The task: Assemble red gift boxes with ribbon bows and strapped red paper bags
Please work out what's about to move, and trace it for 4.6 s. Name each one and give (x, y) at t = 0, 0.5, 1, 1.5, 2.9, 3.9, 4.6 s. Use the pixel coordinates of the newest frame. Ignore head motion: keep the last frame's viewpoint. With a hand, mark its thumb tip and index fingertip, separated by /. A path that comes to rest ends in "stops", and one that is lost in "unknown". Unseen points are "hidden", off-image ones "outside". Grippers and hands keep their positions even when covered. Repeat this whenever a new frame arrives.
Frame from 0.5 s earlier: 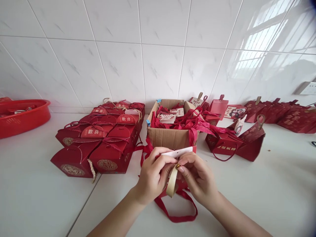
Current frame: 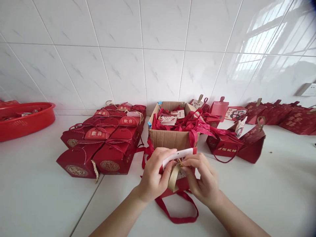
gold strap: (174, 176) (176, 178) (176, 179) (176, 181) (175, 184) (176, 183) (176, 179)
left hand: (172, 162)/(177, 153) (173, 165)/(174, 159) (173, 168)/(175, 162) (174, 168)/(176, 162) (174, 171)/(177, 164) (174, 170)/(177, 164) (175, 165)/(175, 156)

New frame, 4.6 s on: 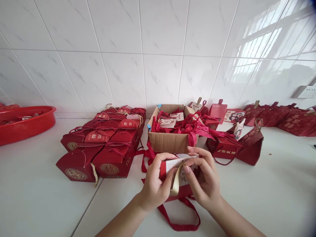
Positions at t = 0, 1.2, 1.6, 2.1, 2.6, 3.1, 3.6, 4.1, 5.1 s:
red paper bag with white illustrated card: (180, 176) (180, 176) (180, 178) (182, 178) (181, 179) (186, 170) (186, 160) (168, 147) (171, 134)
gold strap: (176, 181) (176, 180) (173, 179) (171, 170) (158, 165) (173, 152) (178, 138) (137, 133) (150, 160)
left hand: (174, 168)/(174, 158) (173, 170)/(175, 164) (167, 162)/(164, 152) (163, 179)/(159, 183) (148, 167)/(144, 170) (178, 138)/(181, 142) (190, 136)/(193, 135) (163, 121)/(158, 116) (165, 152)/(171, 144)
right hand: (189, 167)/(187, 167) (188, 166)/(192, 161) (184, 160)/(192, 160) (185, 159)/(192, 159) (184, 160)/(192, 160) (190, 169)/(200, 170) (192, 154)/(203, 155) (174, 149)/(195, 137) (177, 146)/(198, 139)

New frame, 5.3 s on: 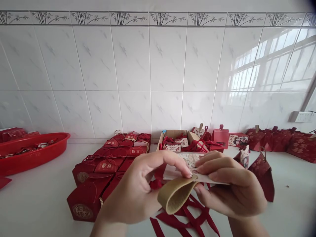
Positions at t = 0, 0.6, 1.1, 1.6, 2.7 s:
red paper bag with white illustrated card: (187, 170) (178, 154) (178, 154) (179, 158) (181, 166)
gold strap: (175, 196) (176, 176) (176, 176) (175, 177) (174, 157)
left hand: (183, 184)/(191, 179) (176, 166)/(184, 168) (176, 165)/(185, 171) (176, 168)/(184, 172) (180, 161)/(179, 128)
right hand: (195, 180)/(211, 183) (193, 166)/(187, 159) (194, 166)/(187, 159) (194, 167)/(194, 168) (188, 164)/(192, 167)

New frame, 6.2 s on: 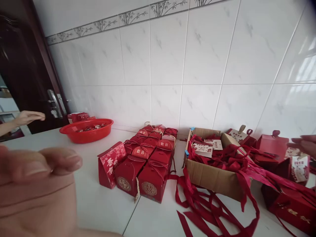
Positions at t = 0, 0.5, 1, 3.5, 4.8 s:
red floral paper bag with gold characters: (112, 165) (136, 156) (168, 144) hidden (234, 207)
red leather strap: hidden hidden hidden (253, 140) (285, 202)

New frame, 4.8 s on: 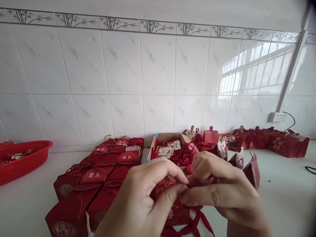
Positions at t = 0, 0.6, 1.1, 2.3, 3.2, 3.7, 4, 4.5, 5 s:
red floral paper bag with gold characters: (173, 203) (174, 199) (174, 199) (174, 199) (170, 193) (169, 163) (174, 162) (175, 162) (185, 162)
red leather strap: (189, 184) (188, 178) (196, 171) (201, 153) (200, 159) (192, 141) (190, 152) (187, 155) (195, 150)
left hand: (179, 179)/(187, 188) (180, 170)/(186, 173) (186, 168)/(192, 164) (164, 173)/(163, 162) (166, 179)/(176, 163) (162, 137)/(150, 126) (162, 143)/(162, 143) (169, 149)/(168, 148) (174, 159)/(176, 157)
right hand: (193, 193)/(178, 203) (193, 172)/(186, 166) (197, 169)/(191, 177) (197, 155)/(199, 156) (197, 158)/(198, 157) (187, 145)/(190, 146) (186, 152)/(186, 153) (181, 154)/(181, 153) (188, 156)/(215, 143)

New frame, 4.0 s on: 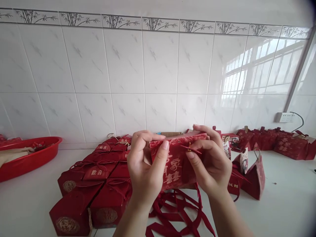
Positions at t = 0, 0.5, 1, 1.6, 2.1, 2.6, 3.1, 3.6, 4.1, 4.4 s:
red floral paper bag with gold characters: (177, 162) (178, 161) (189, 162) (197, 150) (203, 152) (190, 167) (193, 166) (196, 163) (194, 167) (190, 162)
red leather strap: (194, 151) (190, 154) (199, 150) (196, 144) (190, 141) (152, 141) (175, 171) (176, 169) (182, 174) (179, 178)
left hand: (165, 142)/(164, 142) (171, 148)/(171, 147) (177, 158)/(179, 156) (196, 159)/(189, 155) (181, 147)/(178, 144) (152, 143)/(133, 125) (171, 162)/(185, 154) (181, 160)/(191, 153) (177, 171)/(182, 146) (179, 176)/(188, 162)
right hand: (189, 152)/(190, 152) (184, 154)/(184, 153) (191, 156)/(220, 143) (201, 137)/(213, 140) (207, 137)/(221, 140) (187, 166)/(200, 167) (191, 172)/(205, 176) (193, 172)/(207, 175) (193, 170)/(209, 173) (197, 174)/(211, 184)

